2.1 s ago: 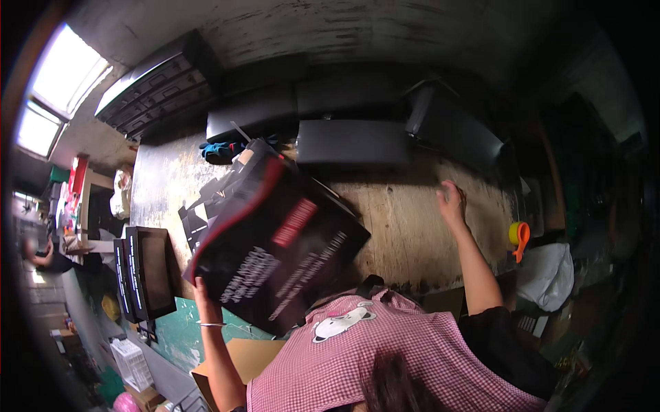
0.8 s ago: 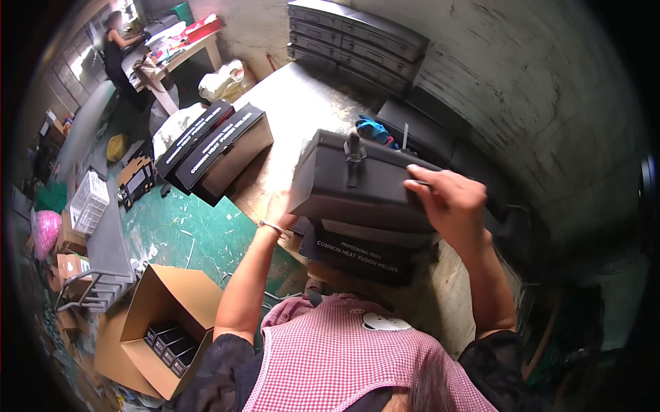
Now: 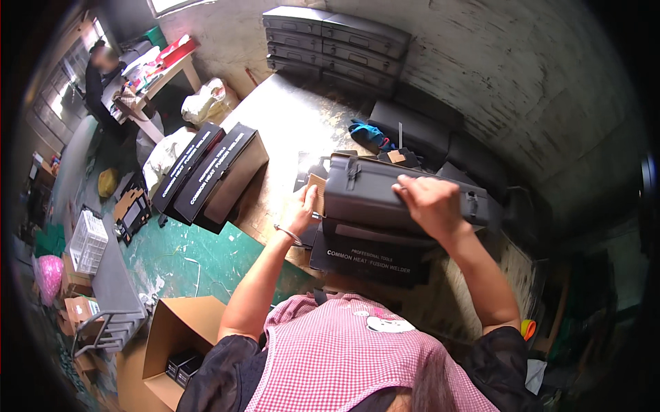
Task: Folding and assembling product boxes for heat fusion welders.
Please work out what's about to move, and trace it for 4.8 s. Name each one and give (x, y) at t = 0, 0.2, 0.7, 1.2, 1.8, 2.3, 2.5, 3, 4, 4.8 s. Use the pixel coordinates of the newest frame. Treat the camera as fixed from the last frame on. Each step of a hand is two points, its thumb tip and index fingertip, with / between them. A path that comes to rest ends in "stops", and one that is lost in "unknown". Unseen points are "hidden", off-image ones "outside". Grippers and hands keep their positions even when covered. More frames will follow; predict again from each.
black printed welder box: (366, 232) (387, 209) (391, 223) (385, 228) (382, 232) (387, 228) (391, 228) (301, 184) (235, 190) (235, 190)
black printed welder box: (368, 262) (368, 262) (368, 262) (368, 262) (368, 262) (368, 262) (368, 262) (368, 262) (356, 230) (376, 270)
dark gray metal tool case: (402, 196) (372, 213) hidden hidden hidden hidden hidden hidden hidden hidden
left hand: (314, 187)/(316, 188) (319, 192)/(318, 187) (336, 190)/(324, 169) (355, 235)/(362, 200) (346, 243)/(371, 214) (383, 262)/(400, 206) (388, 250)/(413, 217) (280, 206)/(279, 174) (301, 198)/(281, 187) (303, 209)/(289, 191)
right hand: (398, 188)/(405, 182) (393, 219)/(397, 203) (430, 263)/(440, 250) (410, 247)/(421, 211) (394, 262)/(400, 246) (397, 255)/(395, 260) (398, 248)/(396, 250) (443, 281)/(445, 273) (432, 222)/(437, 217) (441, 294)/(431, 275)

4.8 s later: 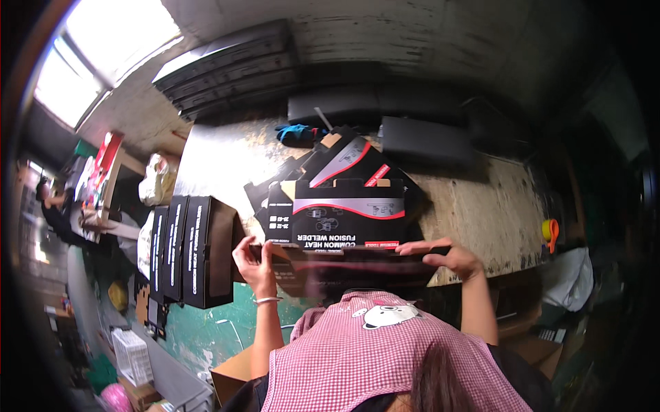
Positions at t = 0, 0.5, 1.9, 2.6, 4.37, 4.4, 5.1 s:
black printed welder box: (353, 268) (430, 238) (419, 225) (296, 232) (312, 206) (313, 210) (312, 199)
left hand: (268, 241)/(248, 232) (306, 233)/(291, 200) (341, 245)/(322, 212) (243, 313)/(258, 298) (249, 231)/(246, 226) (257, 239)/(247, 231) (308, 239)/(293, 213)
right hand: (426, 262)/(410, 246) (483, 250)/(466, 214) (435, 213)/(442, 198) (420, 188)/(420, 174) (376, 190)/(368, 167) (378, 196)/(370, 176) (350, 197)/(326, 166)

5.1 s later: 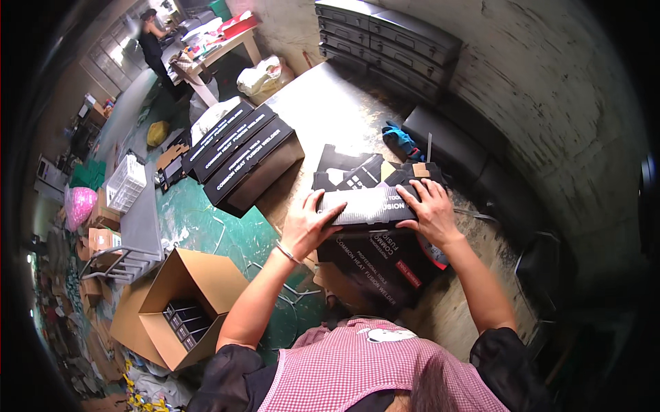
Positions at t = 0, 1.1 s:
left hand: (337, 228)/(344, 200) (375, 240)/(390, 203)
right hand: (396, 227)/(400, 187) (399, 247)/(411, 245)

